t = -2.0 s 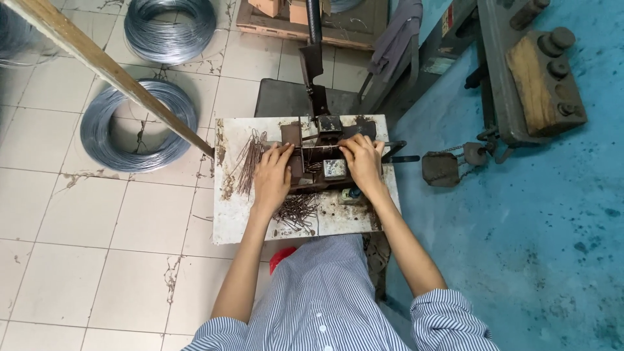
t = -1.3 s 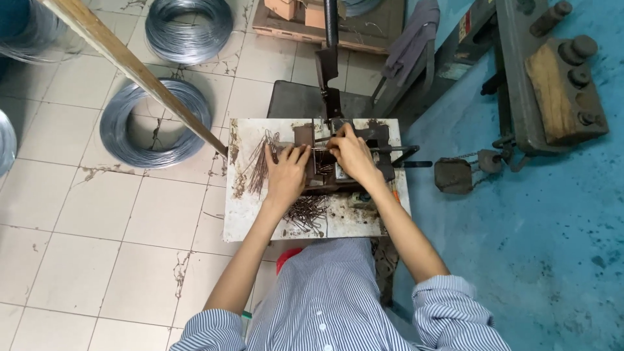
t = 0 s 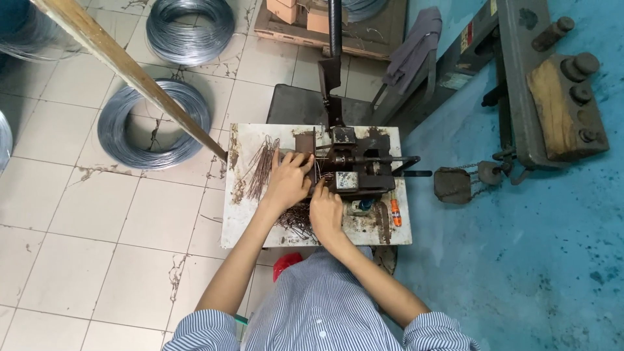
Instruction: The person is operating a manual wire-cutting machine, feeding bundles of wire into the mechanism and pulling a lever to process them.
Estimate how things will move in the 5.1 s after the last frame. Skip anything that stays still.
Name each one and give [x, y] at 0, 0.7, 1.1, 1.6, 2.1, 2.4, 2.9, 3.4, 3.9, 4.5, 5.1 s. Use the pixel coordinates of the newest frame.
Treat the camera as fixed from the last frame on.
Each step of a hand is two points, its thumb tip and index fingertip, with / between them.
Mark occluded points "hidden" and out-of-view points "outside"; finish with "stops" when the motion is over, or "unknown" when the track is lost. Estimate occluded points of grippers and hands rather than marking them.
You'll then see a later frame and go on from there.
black metal crank handle: [407, 166] [407, 166] [407, 166] [409, 164] [408, 165] [409, 166] [396, 164] [401, 131] [418, 132] [399, 156] [407, 169]
left hand: [307, 180]/[313, 162] [328, 188]/[312, 158] [318, 192]/[313, 157] [320, 193]/[322, 162] [320, 192]/[320, 161] [321, 192]/[318, 149] [322, 192]/[313, 149] [321, 190]/[320, 145] [320, 190]/[320, 145] [323, 191]/[319, 145] [336, 70]/[315, 50]
right hand: [320, 196]/[321, 183] [319, 217]/[320, 197] [338, 204]/[334, 199] [402, 156]/[419, 153] [399, 157]/[415, 156] [403, 161]/[407, 156] [392, 151]/[397, 170] [396, 150]/[401, 146] [403, 153]/[402, 139] [398, 153]/[394, 163] [376, 150]/[394, 132]

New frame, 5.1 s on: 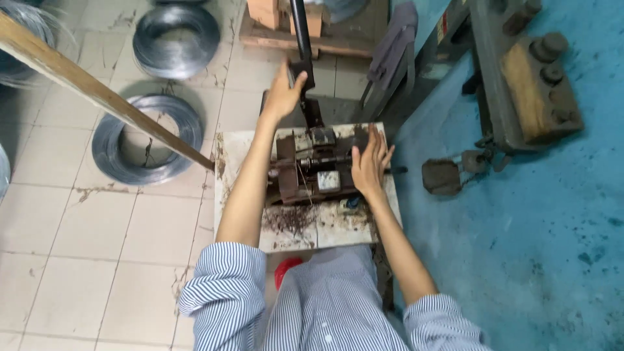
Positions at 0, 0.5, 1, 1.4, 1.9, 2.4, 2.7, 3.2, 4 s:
black metal crank handle: [388, 164] [391, 164] [392, 163] [394, 163] [386, 158] [381, 172] [389, 183] [404, 147] [383, 121]
black hinged lever with clamp plate: [305, 70] [310, 65] [334, 150] [333, 169] [330, 172] [329, 166] stops
left hand: [307, 71]/[285, 53] [322, 56]/[310, 33] [370, 188]/[366, 185] [366, 241]/[361, 231] [393, 230]/[384, 209] [391, 214]/[379, 190] [383, 218]/[377, 195] stops
right hand: [356, 147]/[372, 127] [366, 148]/[369, 136] [367, 153]/[369, 143] [372, 149]/[369, 145] [402, 153]/[405, 147] [397, 195]/[394, 191] [419, 215]/[415, 197] [442, 142]/[446, 100] [396, 123]/[410, 82]

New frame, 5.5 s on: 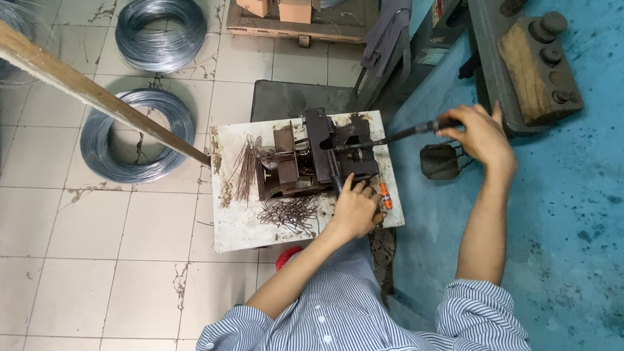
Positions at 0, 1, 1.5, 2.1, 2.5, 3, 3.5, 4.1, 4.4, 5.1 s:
black metal crank handle: [405, 134] [382, 142] [381, 167] [402, 144] [395, 114] [381, 113] [384, 155] [402, 162] [401, 127] [380, 114]
left hand: [386, 217]/[377, 199] [381, 207]/[375, 192] [376, 204]/[370, 190] [379, 221]/[376, 197] [387, 214]/[375, 200] [384, 210]/[377, 195] [382, 207]/[376, 192] [380, 210]/[373, 193] [386, 212]/[377, 199] [381, 210]/[377, 197]
right hand: [437, 135]/[439, 123] [384, 157]/[383, 133] [390, 192]/[391, 182] [444, 150]/[445, 144] [419, 93]/[434, 68] [392, 115]/[401, 76] [389, 176]/[387, 165] [441, 188]/[437, 173] [438, 121]/[437, 106] [391, 117]/[396, 79]

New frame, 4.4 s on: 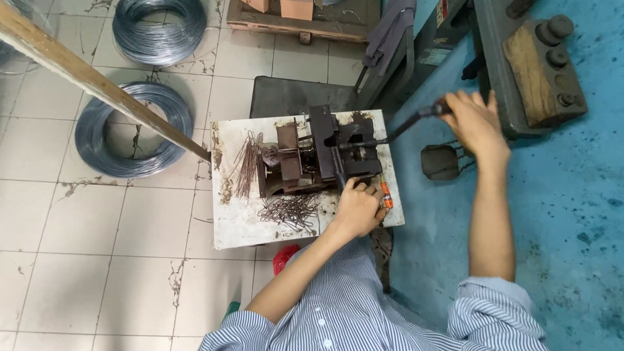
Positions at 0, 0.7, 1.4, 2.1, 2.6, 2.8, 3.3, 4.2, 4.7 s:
black metal crank handle: [405, 127] [382, 113] [389, 170] [406, 124] [401, 115] [398, 113] [388, 109] [385, 142] [388, 165]
right hand: [442, 121]/[441, 106] [393, 116]/[399, 78] [400, 200]/[399, 190] [445, 116]/[439, 102] [444, 69]/[455, 50] [424, 82]/[438, 66] [399, 111]/[413, 63] [384, 153]/[382, 131] [398, 197]/[394, 181]

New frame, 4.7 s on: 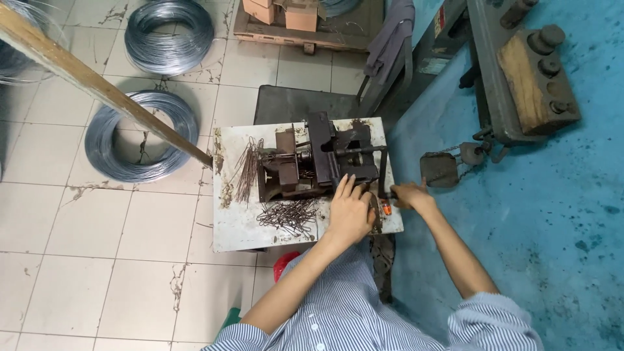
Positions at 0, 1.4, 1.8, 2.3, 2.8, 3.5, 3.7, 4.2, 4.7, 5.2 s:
black metal crank handle: [383, 171] [379, 139] [393, 153] [394, 151] [394, 151] [394, 151] [394, 151] [393, 153] [400, 150] [391, 155]
black hinged lever with clamp plate: [330, 159] [332, 159] [334, 157] [335, 158] [334, 111] [307, 54] [307, 59] stops
left hand: [373, 210]/[369, 197] [377, 211]/[373, 196] [383, 212]/[381, 191] [308, 157]/[294, 137] [305, 161]/[293, 137] [302, 160]/[299, 134] [303, 159]/[301, 135] [300, 159]/[304, 142] [299, 160]/[302, 142] [306, 151]/[306, 150]
right hand: [395, 202]/[391, 187] [377, 126]/[381, 119] [388, 163]/[388, 154] [335, 209]/[342, 200] [320, 102]/[333, 89] [301, 19]/[314, 7] [327, 64]/[336, 55] [388, 137]/[378, 149] [407, 138]/[400, 142] [325, 139]/[327, 136]

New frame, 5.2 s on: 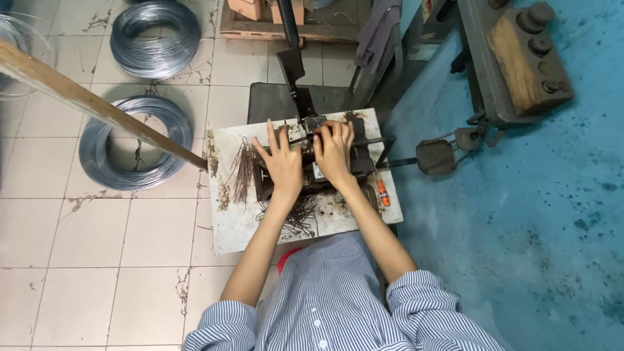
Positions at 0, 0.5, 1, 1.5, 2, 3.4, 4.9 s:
black metal crank handle: [386, 153] [386, 153] [386, 153] [386, 153] [386, 153] [385, 107] [383, 146]
right hand: [317, 137]/[318, 133] [308, 154]/[309, 145] [310, 153]/[311, 149] [310, 153]/[312, 147] [310, 151]/[312, 147] [384, 126]/[396, 107] [323, 140]/[322, 134]

